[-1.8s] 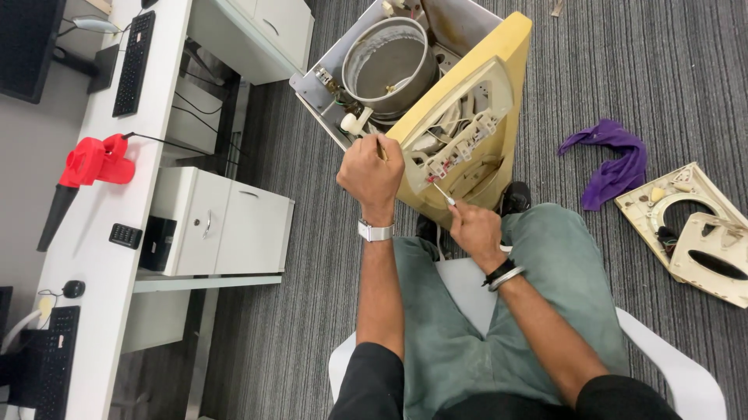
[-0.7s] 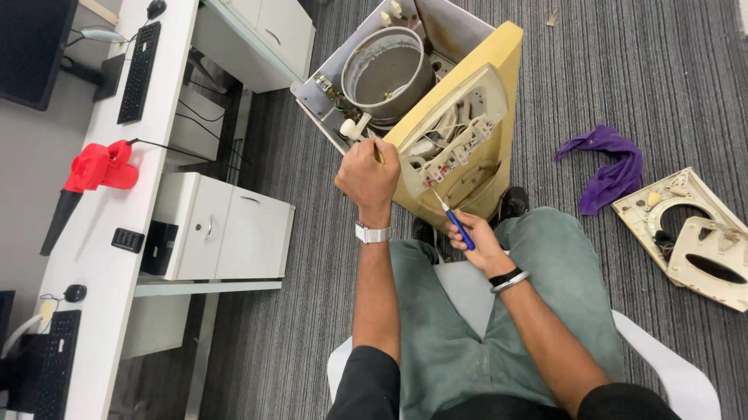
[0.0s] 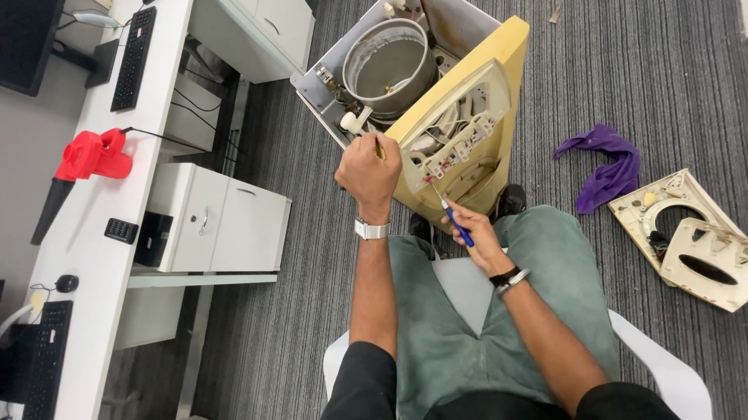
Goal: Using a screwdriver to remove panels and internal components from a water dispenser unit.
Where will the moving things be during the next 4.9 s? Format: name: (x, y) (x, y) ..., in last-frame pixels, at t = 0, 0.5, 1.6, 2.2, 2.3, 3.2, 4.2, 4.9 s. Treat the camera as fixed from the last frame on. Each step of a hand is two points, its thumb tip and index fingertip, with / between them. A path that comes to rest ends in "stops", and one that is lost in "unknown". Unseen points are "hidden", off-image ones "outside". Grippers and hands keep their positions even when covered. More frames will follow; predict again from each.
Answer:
left hand: (381, 133)/(378, 142) (378, 134)/(378, 140) (372, 197)/(380, 194) (426, 185)/(429, 185) (427, 184)/(425, 182) (419, 187)/(433, 179) (418, 187)/(431, 185) (416, 206)/(424, 204)
right hand: (453, 215)/(447, 200) (448, 212)/(448, 196) (449, 209)/(445, 210) (451, 212)/(449, 203) (451, 214)/(444, 209) (453, 212)/(449, 201) (448, 210)/(450, 204) (454, 200)/(450, 209)

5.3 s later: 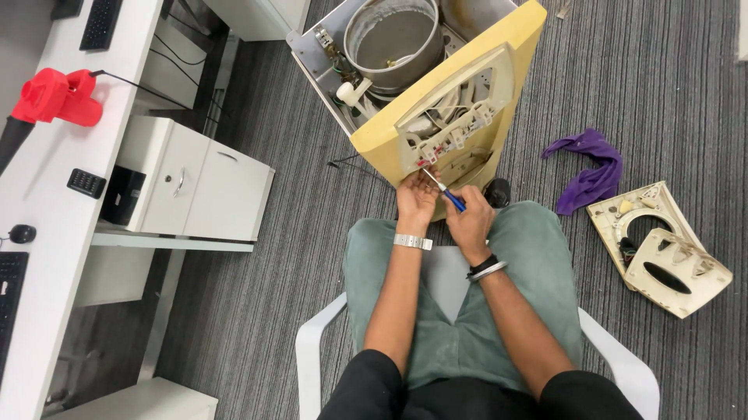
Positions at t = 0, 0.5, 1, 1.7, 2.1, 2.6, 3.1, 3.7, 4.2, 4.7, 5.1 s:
blue-handled screwdriver: (444, 190) (444, 193) (444, 201) (458, 180) (456, 182) stops
left hand: (415, 173)/(426, 167) (413, 174)/(425, 168) (412, 173)/(423, 168) (418, 178)/(431, 182) (437, 158)/(431, 136) (428, 155)/(414, 142) (428, 157)/(412, 135) (428, 159)/(417, 140) stops
right hand: (445, 196)/(454, 195) (443, 196)/(452, 196) (448, 207)/(454, 202) (469, 189)/(464, 189) (463, 187)/(459, 189) stops

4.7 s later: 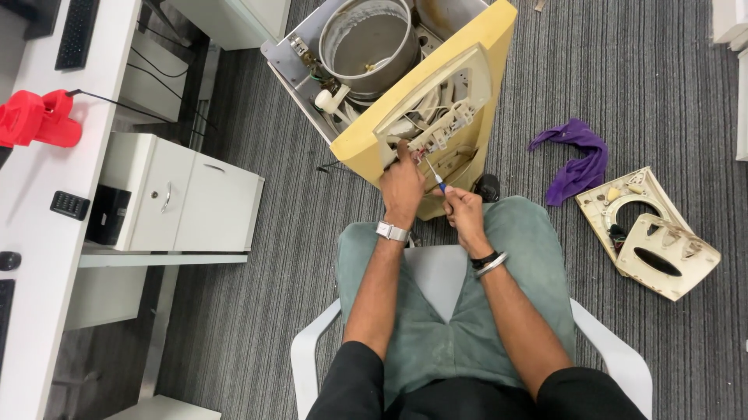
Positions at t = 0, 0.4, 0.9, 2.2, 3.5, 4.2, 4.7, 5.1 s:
right hand: (447, 187)/(435, 193) (447, 188)/(434, 192) (447, 188)/(434, 192) (440, 182)/(440, 188) (451, 181)/(441, 184) (451, 177)/(439, 179) (439, 184)/(439, 174) (453, 185)/(440, 182)

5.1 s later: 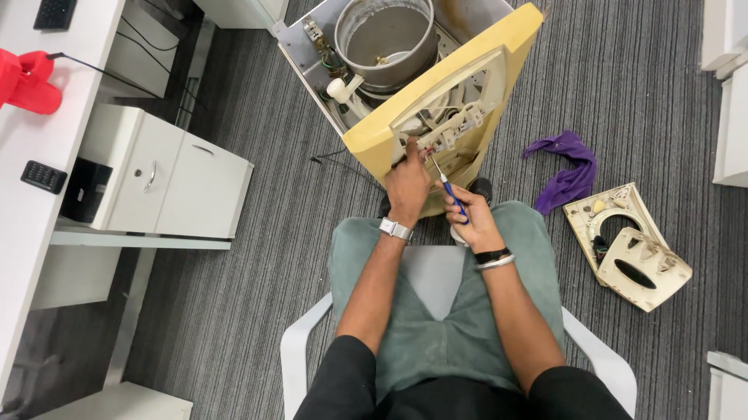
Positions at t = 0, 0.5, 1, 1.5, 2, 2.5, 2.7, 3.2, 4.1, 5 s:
blue-handled screwdriver: (449, 189) (447, 181) (448, 177) (448, 176) (449, 179) (448, 178) (446, 178) (447, 180) (458, 174) (448, 184)
left hand: (424, 154)/(414, 140) (417, 185)/(428, 188) (419, 160)/(430, 158) (416, 159)/(427, 150) (414, 157)/(426, 149) (413, 159)/(424, 154) (412, 158)/(423, 152) (411, 158)/(423, 152) (415, 183)/(417, 193) (418, 170)/(403, 139)
right hand: (453, 187)/(441, 183) (446, 185)/(449, 171) (447, 179)/(452, 175) (448, 179)/(453, 181) (450, 181)/(456, 175) (446, 181)/(452, 184) (451, 183)/(457, 190) (449, 187)/(458, 183) (466, 184)/(460, 188) (452, 186)/(451, 190)

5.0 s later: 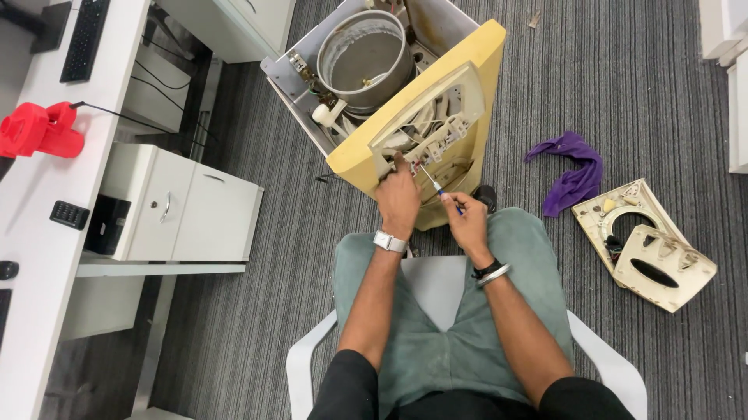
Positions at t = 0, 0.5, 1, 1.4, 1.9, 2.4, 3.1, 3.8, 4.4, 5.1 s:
left hand: (411, 180)/(393, 152) (412, 176)/(399, 149) (409, 176)/(401, 148) (409, 174)/(402, 148) (410, 171)/(402, 148) (409, 174)/(402, 150) (410, 173)/(403, 149) (410, 169)/(403, 147) (413, 169)/(405, 146) (418, 169)/(413, 149)
right hand: (444, 194)/(444, 197) (439, 195)/(441, 194) (442, 194)/(444, 195) (442, 195)/(445, 196) (442, 194)/(444, 196) (443, 194)/(445, 195) (437, 192)/(440, 187) (442, 193)/(430, 196) (439, 191)/(436, 180) (446, 195)/(434, 198)

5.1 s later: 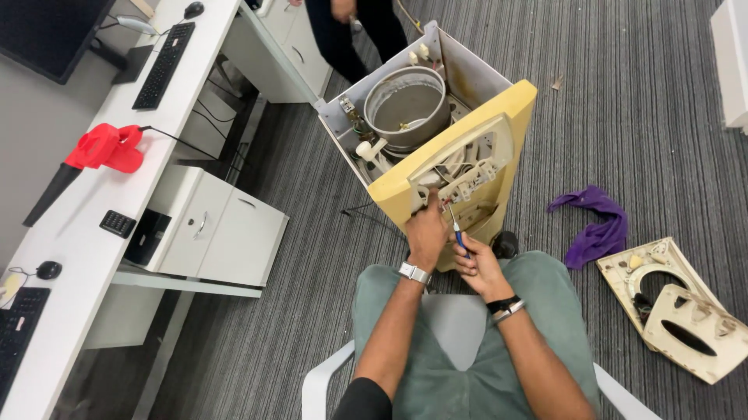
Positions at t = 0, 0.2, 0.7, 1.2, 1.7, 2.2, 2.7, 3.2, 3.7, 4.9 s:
blue-handled screwdriver: (458, 232) (465, 226) (461, 234) (462, 225) (463, 225) (465, 232) (464, 232) (467, 228) (466, 228) (465, 247)
left hand: (439, 209)/(435, 190) (436, 208)/(431, 188) (436, 210)/(430, 189) (436, 209)/(432, 188) (437, 209)/(432, 189) (438, 210)/(433, 190) (437, 210)/(433, 189) (438, 210)/(434, 191) (444, 220)/(459, 214) (443, 213)/(449, 209)
right hand: (464, 235)/(453, 237) (464, 230)/(464, 232) (471, 231)/(455, 231) (466, 232)/(467, 219) (462, 233)/(458, 235) (468, 235)/(465, 217) (470, 227)/(463, 232) (464, 230)/(473, 232) (468, 231)/(473, 232) (471, 252)/(478, 247)

